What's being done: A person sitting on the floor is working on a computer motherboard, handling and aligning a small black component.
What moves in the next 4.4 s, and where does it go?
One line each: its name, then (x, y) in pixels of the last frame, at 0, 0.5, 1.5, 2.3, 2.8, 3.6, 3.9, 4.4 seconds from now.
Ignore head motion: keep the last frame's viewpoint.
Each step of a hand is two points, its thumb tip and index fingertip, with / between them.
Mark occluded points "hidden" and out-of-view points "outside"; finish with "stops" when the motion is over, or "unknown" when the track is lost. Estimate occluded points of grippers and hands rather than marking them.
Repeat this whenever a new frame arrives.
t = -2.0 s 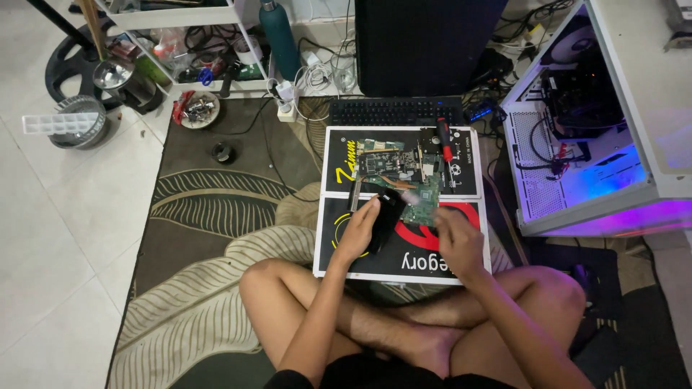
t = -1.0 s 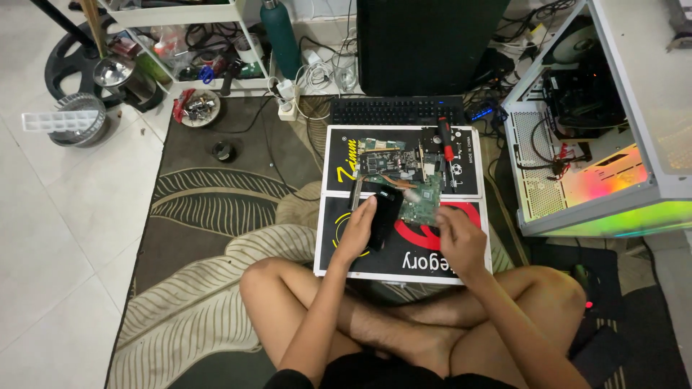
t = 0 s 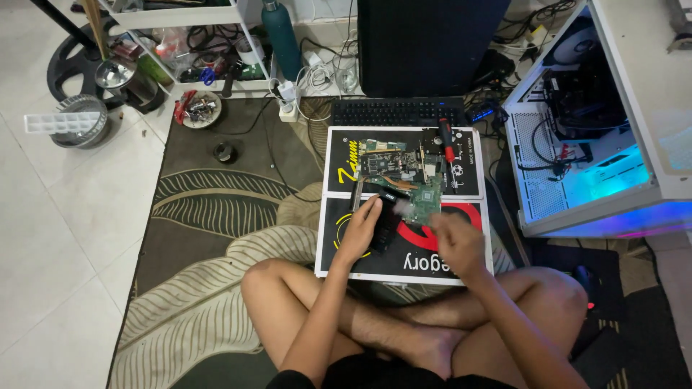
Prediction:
toothbrush: (423, 217) (419, 222) (441, 204) (408, 224) (402, 241) (410, 226) (419, 218) (417, 217)
left hand: (378, 202)/(382, 198) (378, 201)/(382, 197) (382, 199)/(390, 197) (368, 200)/(378, 188) (377, 202)/(379, 195) (363, 199)/(388, 195) (360, 200)/(388, 193) (354, 204)/(388, 191)
right hand: (435, 225)/(430, 223) (432, 227)/(427, 228) (444, 211)/(441, 206) (419, 231)/(415, 226) (414, 243)/(413, 240) (422, 231)/(418, 228) (427, 224)/(424, 220) (434, 229)/(414, 214)

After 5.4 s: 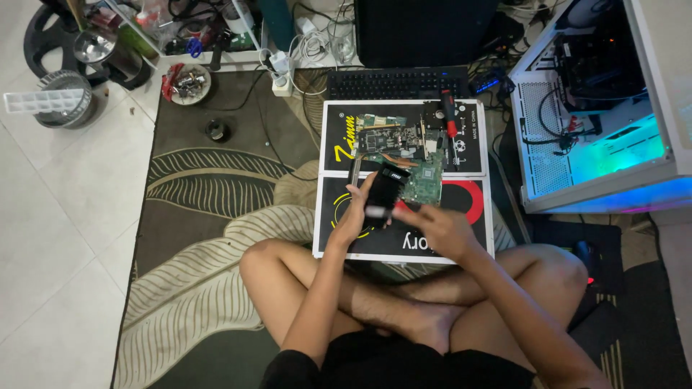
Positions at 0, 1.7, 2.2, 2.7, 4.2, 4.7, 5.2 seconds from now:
toothbrush: (398, 214) (416, 208) (416, 207) (417, 208) (421, 193) stops
left hand: (351, 184)/(394, 170) (393, 198)/(390, 182) (393, 198)/(390, 183) (393, 198)/(390, 183) (370, 185)/(380, 174) (378, 185)/(382, 172) (384, 189)/(388, 173)

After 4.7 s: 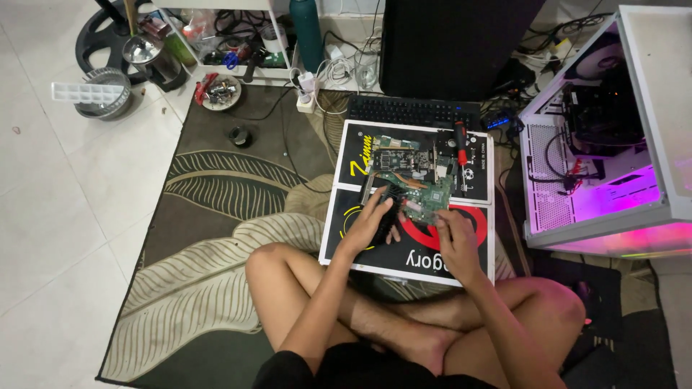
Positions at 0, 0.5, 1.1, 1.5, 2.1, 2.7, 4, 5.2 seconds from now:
toothbrush: (430, 215) (433, 217) (433, 220) (407, 244) (434, 217) (415, 235) (411, 240) (407, 243)
right hand: (438, 221)/(432, 215) (440, 221)/(434, 220) (433, 229)/(430, 230) (423, 236)/(423, 234) (435, 228)/(436, 227) (419, 238)/(422, 234) (425, 239)/(424, 235) (425, 236)/(423, 235)

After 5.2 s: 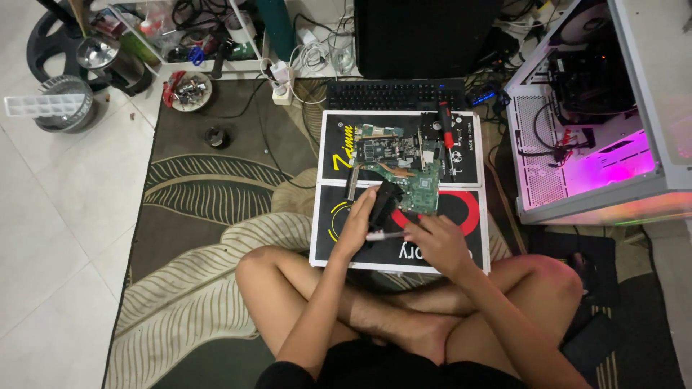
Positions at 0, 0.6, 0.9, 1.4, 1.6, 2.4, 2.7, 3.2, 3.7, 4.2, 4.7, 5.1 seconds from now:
small black rectangular component: (384, 206) (381, 211) (379, 212) (372, 208) (376, 207) (383, 209) (391, 208) (382, 206) (391, 223) (398, 229) stops
toothbrush: (397, 234) (422, 209) (421, 212) (399, 231) (403, 228) (417, 212) (436, 197) (430, 198) (442, 209) (440, 242) (429, 246) (423, 256)
left hand: (373, 193)/(389, 189) (375, 194)/(389, 191) (373, 193)/(389, 195) (368, 189)/(382, 187) (367, 191)/(381, 190) (377, 197)/(391, 193) (402, 218)/(395, 195) (381, 198)/(394, 192) (412, 232)/(405, 208) (413, 242)/(408, 220) stops
right hand: (415, 226)/(413, 225) (425, 217)/(423, 215) (416, 223)/(414, 222) (405, 233)/(408, 222) (414, 226)/(414, 219) (426, 215)/(428, 213) (445, 201)/(439, 204) (437, 203)/(434, 203) (446, 216)/(439, 206) (443, 271)/(441, 249) (439, 275)/(437, 252) (436, 285)/(429, 258)

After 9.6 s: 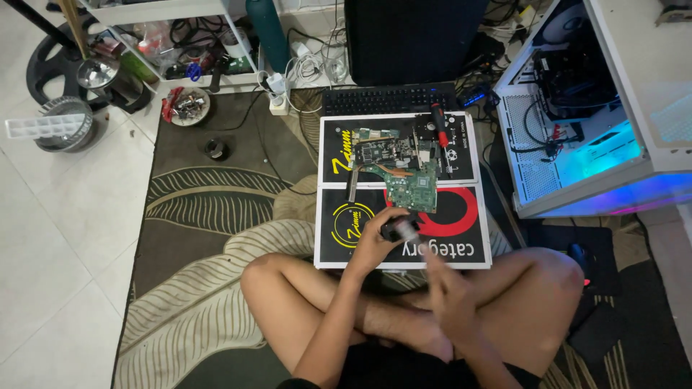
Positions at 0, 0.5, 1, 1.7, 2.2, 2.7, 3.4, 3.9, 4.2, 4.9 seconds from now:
small black rectangular component: (399, 228) (396, 228) (395, 227) (397, 225) (399, 226) (397, 226) (394, 220) (384, 220) (388, 211) (387, 205)
toothbrush: (419, 244) (418, 246) (418, 242) (411, 259) (409, 266) (416, 247) (428, 248) (416, 223) stops
left hand: (409, 239)/(409, 217) (410, 241)/(407, 218) (409, 241)/(407, 216) (406, 237)/(407, 216) (410, 238)/(406, 215) (406, 239)/(406, 213) (408, 231)/(400, 204) (370, 202)/(373, 197) (376, 197)/(382, 187) (375, 193)/(384, 183)
right hand: (427, 274)/(423, 251) (425, 274)/(421, 251) (425, 274)/(420, 251) (419, 280)/(414, 260) (418, 282)/(407, 276) (434, 263)/(415, 269) (434, 268)/(431, 261) (428, 240)/(423, 233) (421, 218)/(423, 217) (409, 220)/(429, 214)

